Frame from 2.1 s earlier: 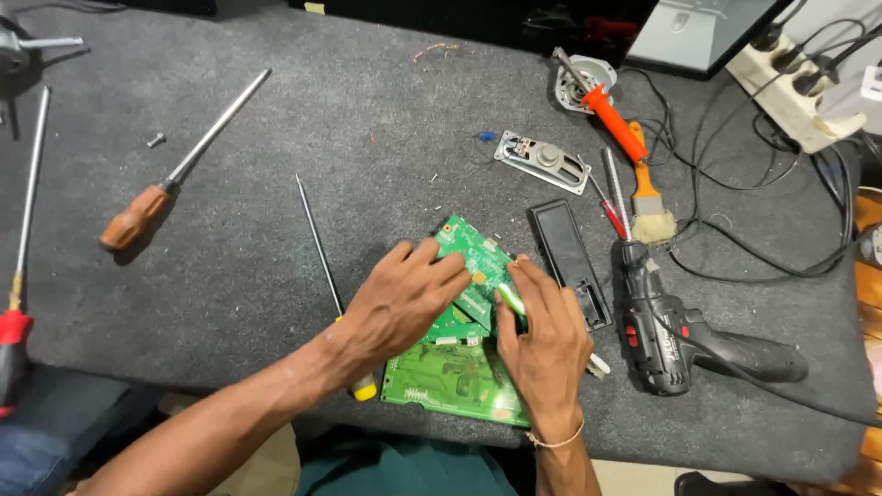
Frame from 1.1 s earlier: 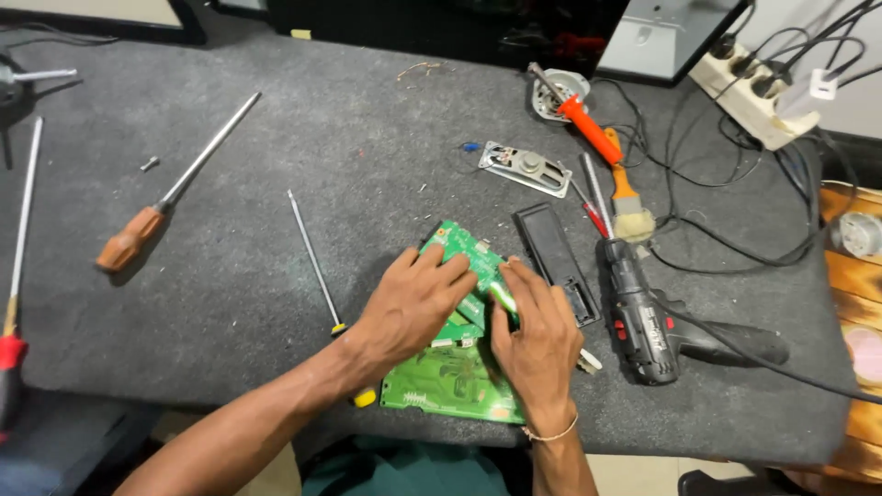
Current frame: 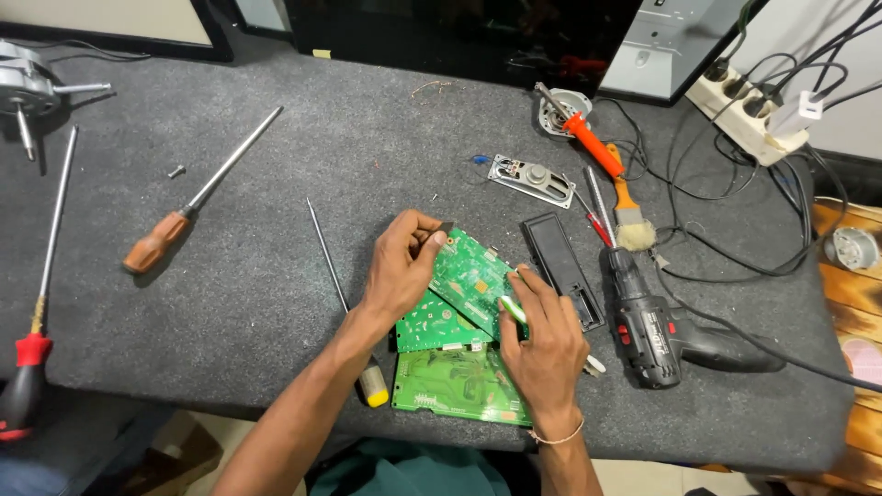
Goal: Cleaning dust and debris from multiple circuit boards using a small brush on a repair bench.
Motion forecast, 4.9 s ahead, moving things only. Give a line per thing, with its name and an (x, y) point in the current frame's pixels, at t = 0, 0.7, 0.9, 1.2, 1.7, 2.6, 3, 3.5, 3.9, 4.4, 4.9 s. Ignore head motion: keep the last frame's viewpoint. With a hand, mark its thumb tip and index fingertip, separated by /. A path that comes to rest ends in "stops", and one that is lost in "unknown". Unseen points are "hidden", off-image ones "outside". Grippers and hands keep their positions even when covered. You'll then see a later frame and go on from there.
white and green toothbrush: (518, 314) (515, 312) (508, 307) (512, 309) (514, 274) (524, 291) stops
right hand: (506, 303)/(510, 278) (498, 299)/(504, 272) (490, 305)/(492, 270) (498, 304)/(493, 281) (472, 272)/(502, 259) (511, 260)/(510, 260) (504, 265)/(505, 261) (501, 270)/(501, 264) stops

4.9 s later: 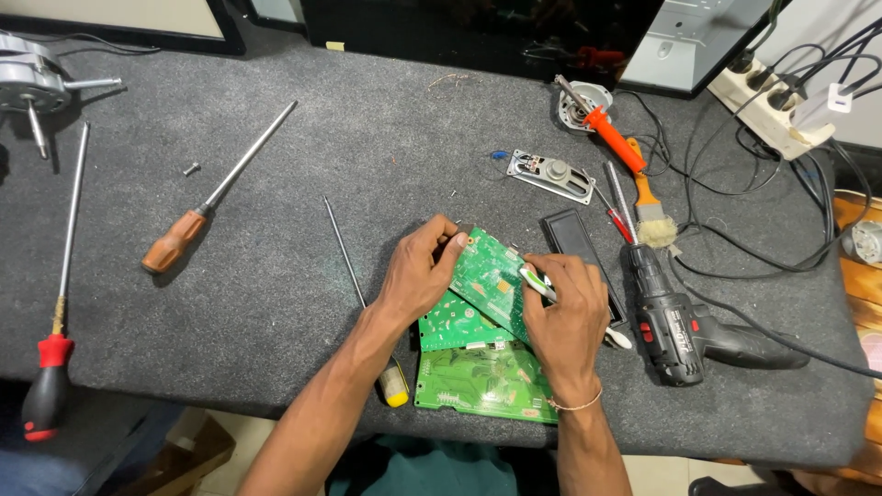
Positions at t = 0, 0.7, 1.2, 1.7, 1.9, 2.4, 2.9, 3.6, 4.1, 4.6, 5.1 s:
left hand: (462, 239)/(458, 244) (462, 239)/(458, 242) (462, 239)/(457, 243) (463, 240)/(457, 243) (463, 239)/(458, 244) (462, 240)/(458, 244) (465, 240)/(454, 245) (477, 295)/(471, 293) (464, 278)/(457, 281) (456, 274)/(461, 278) (464, 276)/(464, 278)

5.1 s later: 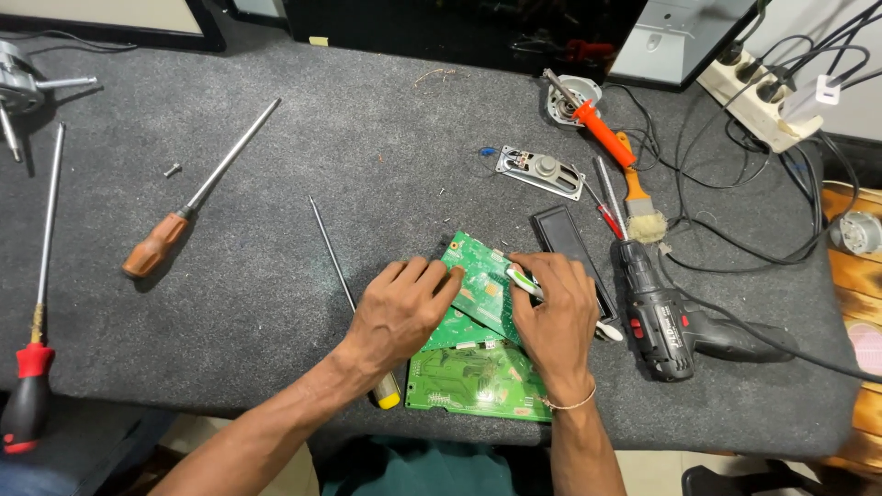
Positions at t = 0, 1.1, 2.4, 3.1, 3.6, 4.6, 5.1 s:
left hand: (451, 277)/(452, 279) (453, 283)/(456, 284) (457, 284)/(459, 290) (459, 282)/(463, 290) (463, 286)/(464, 293) (465, 280)/(468, 287) (471, 279)/(471, 289)
right hand: (514, 272)/(509, 262) (501, 287)/(487, 261) (505, 288)/(488, 262) stops

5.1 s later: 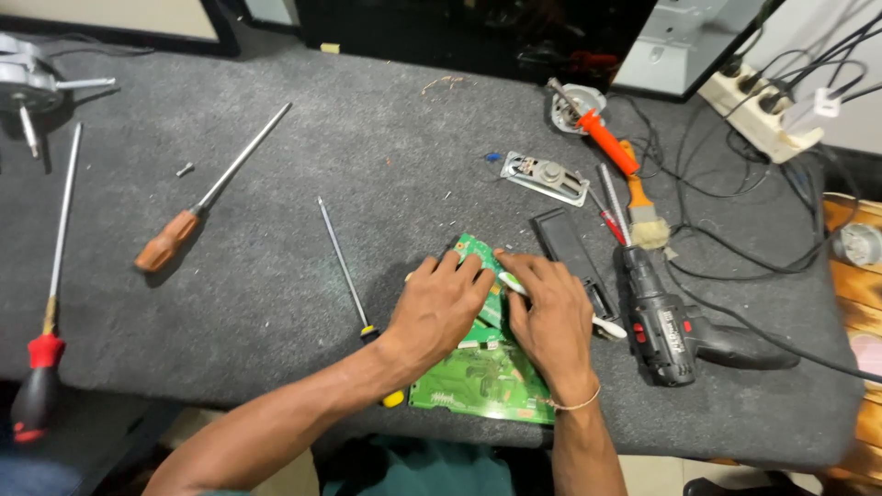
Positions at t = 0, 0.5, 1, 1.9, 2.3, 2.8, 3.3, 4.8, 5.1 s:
left hand: (477, 279)/(476, 289) (478, 281)/(477, 292) (480, 278)/(480, 286) (483, 278)/(489, 276) (484, 276)/(490, 276) (486, 279)/(494, 272) (483, 277)/(497, 261) (482, 280)/(487, 280) (483, 277)/(497, 260)

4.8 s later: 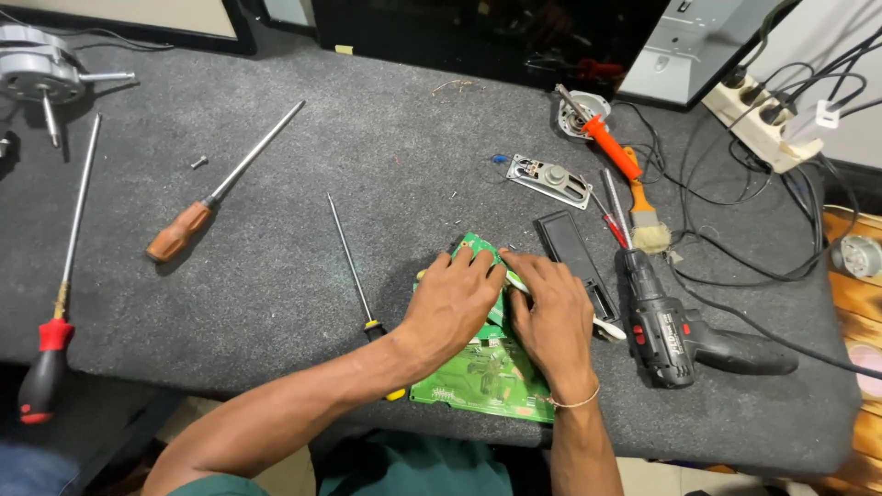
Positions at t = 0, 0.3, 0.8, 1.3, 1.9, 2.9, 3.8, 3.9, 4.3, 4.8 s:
left hand: (485, 278)/(491, 278) (487, 275)/(501, 259) (490, 274)/(501, 264) (494, 274)/(502, 268) (492, 279)/(497, 279) (491, 275)/(494, 277) (501, 273)/(504, 265) (497, 278)/(501, 274) (496, 274)/(503, 267) (496, 277)/(499, 275)

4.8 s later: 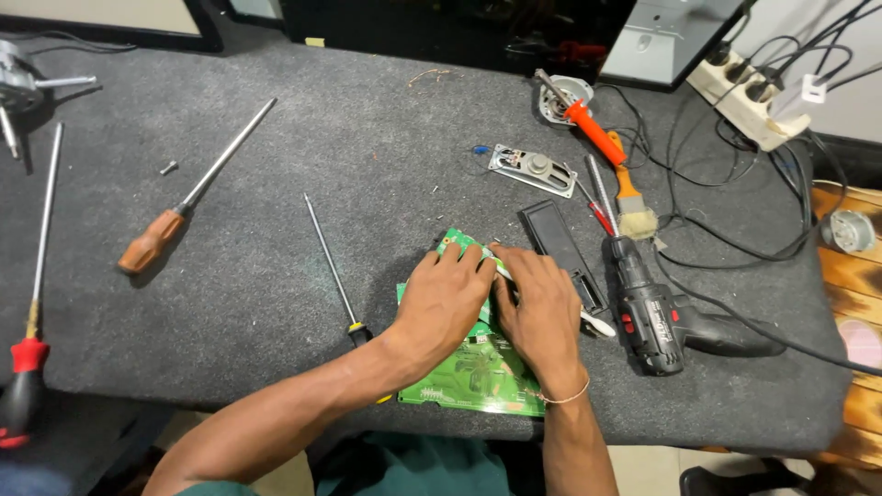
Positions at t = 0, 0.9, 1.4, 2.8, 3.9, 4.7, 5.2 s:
left hand: (480, 273)/(483, 270) (487, 270)/(485, 265) (491, 268)/(493, 252) stops

